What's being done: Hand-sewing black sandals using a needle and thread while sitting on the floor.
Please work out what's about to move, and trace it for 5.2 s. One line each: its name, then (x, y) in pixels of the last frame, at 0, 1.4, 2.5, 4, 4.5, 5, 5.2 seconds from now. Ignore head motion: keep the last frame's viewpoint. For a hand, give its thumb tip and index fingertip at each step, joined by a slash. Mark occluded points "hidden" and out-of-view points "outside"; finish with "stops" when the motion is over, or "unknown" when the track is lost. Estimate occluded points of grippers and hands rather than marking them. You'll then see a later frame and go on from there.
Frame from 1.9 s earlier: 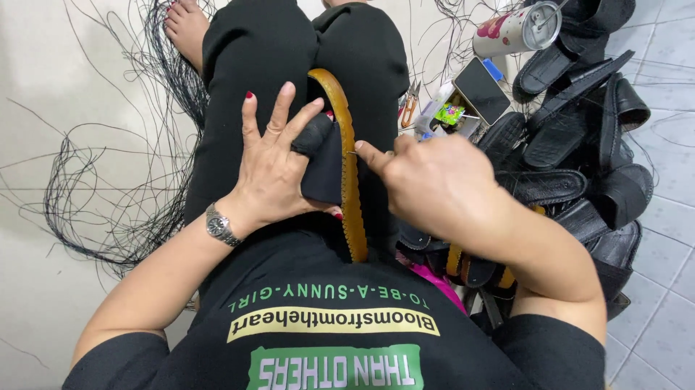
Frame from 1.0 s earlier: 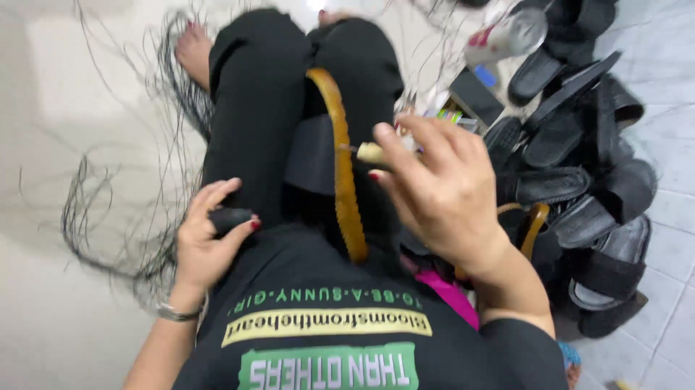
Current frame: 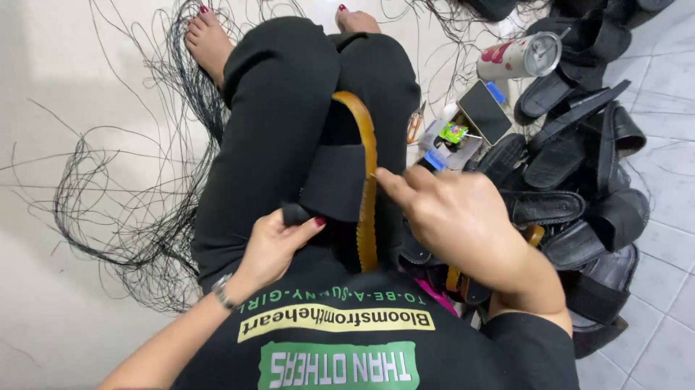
black sandal with tan sole: (347, 181) (338, 167) (346, 159) (242, 186) (315, 162) (328, 162) (337, 164)
wooden-handled sewing awl: (393, 183) (534, 135) (346, 83) (388, 152) (423, 168) (418, 181) (416, 188)
black sewing thread: hidden hidden hidden (281, 199) (385, 156) hidden hidden
left hand: (315, 227)/(314, 227) (230, 204)/(229, 185) (177, 188)/(162, 191) unknown
right hand: (414, 200)/(386, 164) (521, 126)/(506, 139) (353, 89)/(367, 74) (388, 159)/(389, 161) (430, 192)/(426, 152) (413, 191)/(394, 150) (419, 206)/(400, 153)

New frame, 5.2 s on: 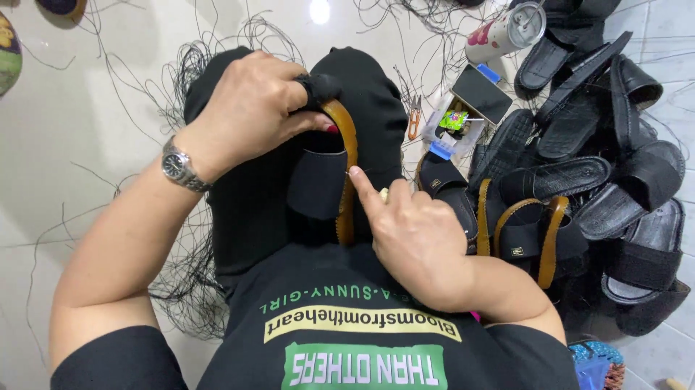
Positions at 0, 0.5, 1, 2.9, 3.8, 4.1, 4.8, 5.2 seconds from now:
wooden-handled sewing awl: (382, 194) (354, 189) (357, 187) hidden (385, 179) (389, 175) (380, 181) (372, 174)
black sewing thread: hidden hidden (333, 150) (318, 168) (282, 141) (274, 130) hidden hidden
left hand: (328, 122)/(291, 113) (326, 121)/(296, 110) (283, 150)/(231, 149) unknown
right hand: (389, 212)/(361, 163) (352, 199)/(352, 170) (347, 192)/(356, 167) (604, 137)/(612, 119) (385, 186)/(370, 153) (384, 187)/(358, 159) (379, 195)/(363, 156) (376, 190)/(361, 153)

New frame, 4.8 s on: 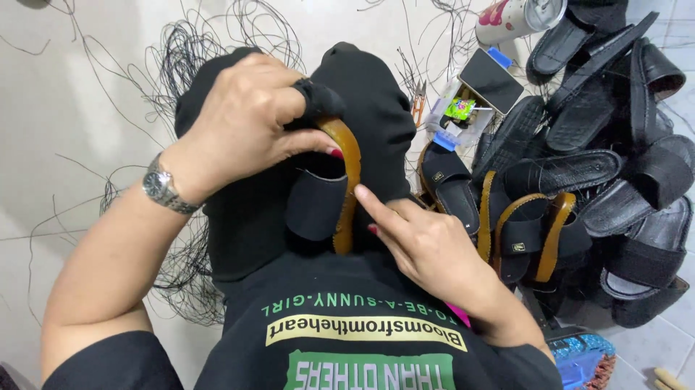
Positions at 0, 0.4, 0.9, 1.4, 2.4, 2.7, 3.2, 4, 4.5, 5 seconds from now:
wooden-handled sewing awl: (380, 214) (372, 208) (356, 208) (351, 188) (415, 224) (401, 201) (422, 208) (386, 222) (395, 192) (388, 196)
black sewing thread: hidden hidden (314, 161) (321, 149) (365, 194) (331, 176) (359, 182) (284, 169) (312, 159) (279, 152)
left hand: (332, 147)/(288, 123) (332, 141)/(289, 120) (328, 140)/(304, 104) (273, 190)/(291, 182) (286, 157)/(251, 99) (299, 170)/(287, 128) (290, 175)/(294, 162) (251, 182)/(234, 191) (292, 107)/(319, 107) (259, 128)/(219, 102)
right hand: (379, 227)/(362, 188) (376, 223)/(360, 187) (351, 214)/(351, 185) (343, 197)/(352, 172) (406, 237)/(402, 225) (373, 218)/(371, 217) (427, 206)/(407, 177) (364, 197)/(370, 205) (358, 181)/(359, 187) (384, 206)/(354, 176)

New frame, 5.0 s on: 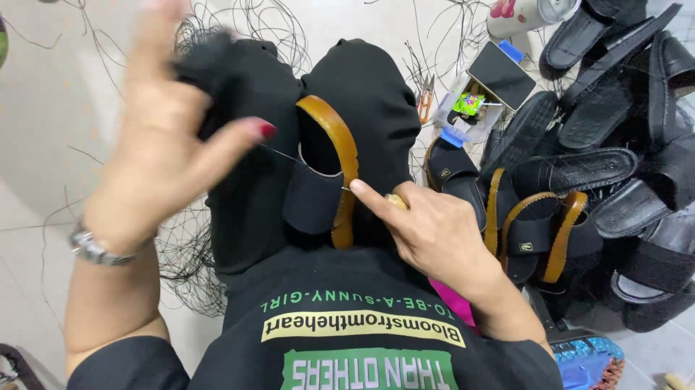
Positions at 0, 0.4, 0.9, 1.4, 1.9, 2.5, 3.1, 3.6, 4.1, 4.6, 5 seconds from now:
black sandal with tan sole: (325, 178) (346, 180) (339, 179) (334, 173) (334, 173) (334, 173) (334, 173) (334, 173) (334, 173) (334, 173) (332, 179)
wooden-handled sewing awl: (392, 200) (407, 208) (372, 207) (362, 215) (445, 236) (457, 206) (427, 202) (404, 199) (402, 195) (402, 191) (396, 207)
black sewing thread: (280, 153) (305, 159) (336, 167) (328, 175) (372, 190) (374, 188) (328, 166) (363, 183) (304, 147) (315, 156) (315, 156)
left hand: (260, 127)/(220, 99) (348, 135)/(317, 116) (326, 149)/(287, 129) (297, 187)/(307, 175) (305, 176)/(315, 159) (289, 164)/(298, 138) (60, 71)/(34, 86) (278, 211)/(238, 228) (225, 124)/(253, 131) (287, 134)/(231, 124) (338, 138)/(291, 119)
right hand: (389, 210)/(357, 179) (420, 224)/(384, 170) (374, 219)/(374, 187) (357, 221)/(364, 195) (454, 250)/(441, 213) (430, 205)/(431, 197) outside/(691, 203) (378, 192)/(381, 189) (390, 202)/(380, 172) (396, 204)/(366, 172) (394, 221)/(369, 175)

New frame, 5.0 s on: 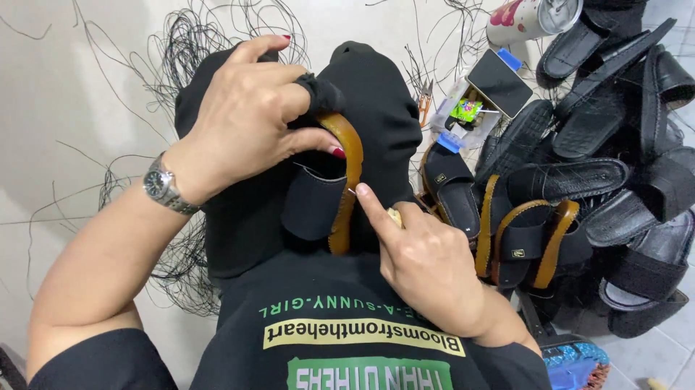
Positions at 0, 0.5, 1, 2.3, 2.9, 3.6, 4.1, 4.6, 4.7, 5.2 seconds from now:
wooden-handled sewing awl: (392, 216) (370, 219) (363, 204) (351, 207) (404, 226) (432, 225) (411, 214) (392, 203) (391, 201) (391, 188)
black sewing thread: (310, 168) (310, 168) (310, 168) (321, 171) (337, 185) (363, 198) (329, 178) (349, 188) (350, 189) (350, 176)
left hand: (335, 145)/(286, 125) (339, 152)/(283, 131) (281, 166)/(251, 151) (291, 165)/(272, 173) (305, 189)/(312, 169) (295, 180)/(302, 158) (1, 90)/(3, 111) (273, 197)/(251, 222) (295, 175)/(285, 208) (269, 122)/(276, 145)
right hand: (390, 229)/(365, 183) (377, 233)/(364, 201) (360, 217)/(364, 179) (346, 209)/(352, 188) (418, 256)/(407, 209) (429, 225)/(414, 216) (672, 168)/(674, 153) (362, 190)/(363, 194) (357, 187)/(357, 192) (362, 192)/(367, 173)

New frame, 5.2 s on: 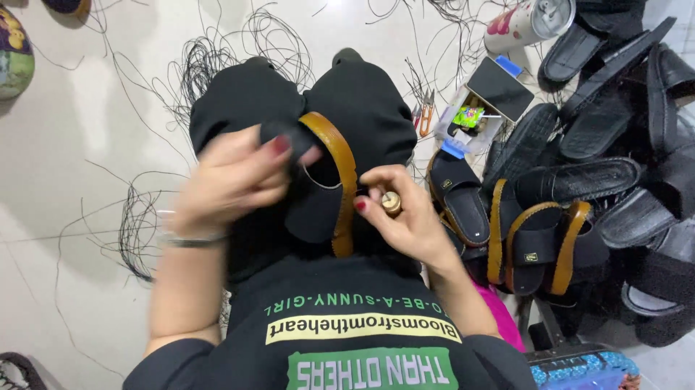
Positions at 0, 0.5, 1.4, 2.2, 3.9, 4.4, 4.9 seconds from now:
wooden-handled sewing awl: (390, 200) (396, 213) (371, 211) (356, 210) hidden (389, 218) (399, 199)
black sewing thread: (347, 187) (329, 187) (329, 187) (331, 176) (329, 184) (345, 209) (278, 160)
left hand: (273, 139)/(280, 159) (317, 163)/(288, 136) (332, 151)/(308, 129) (303, 185)/(290, 185) (75, 102)/(55, 116) (288, 200)/(302, 213) (149, 103)/(141, 120)
right hand: (362, 204)/(367, 186) (387, 221)/(363, 189) (357, 216)/(353, 191) (351, 212)/(358, 190) unknown

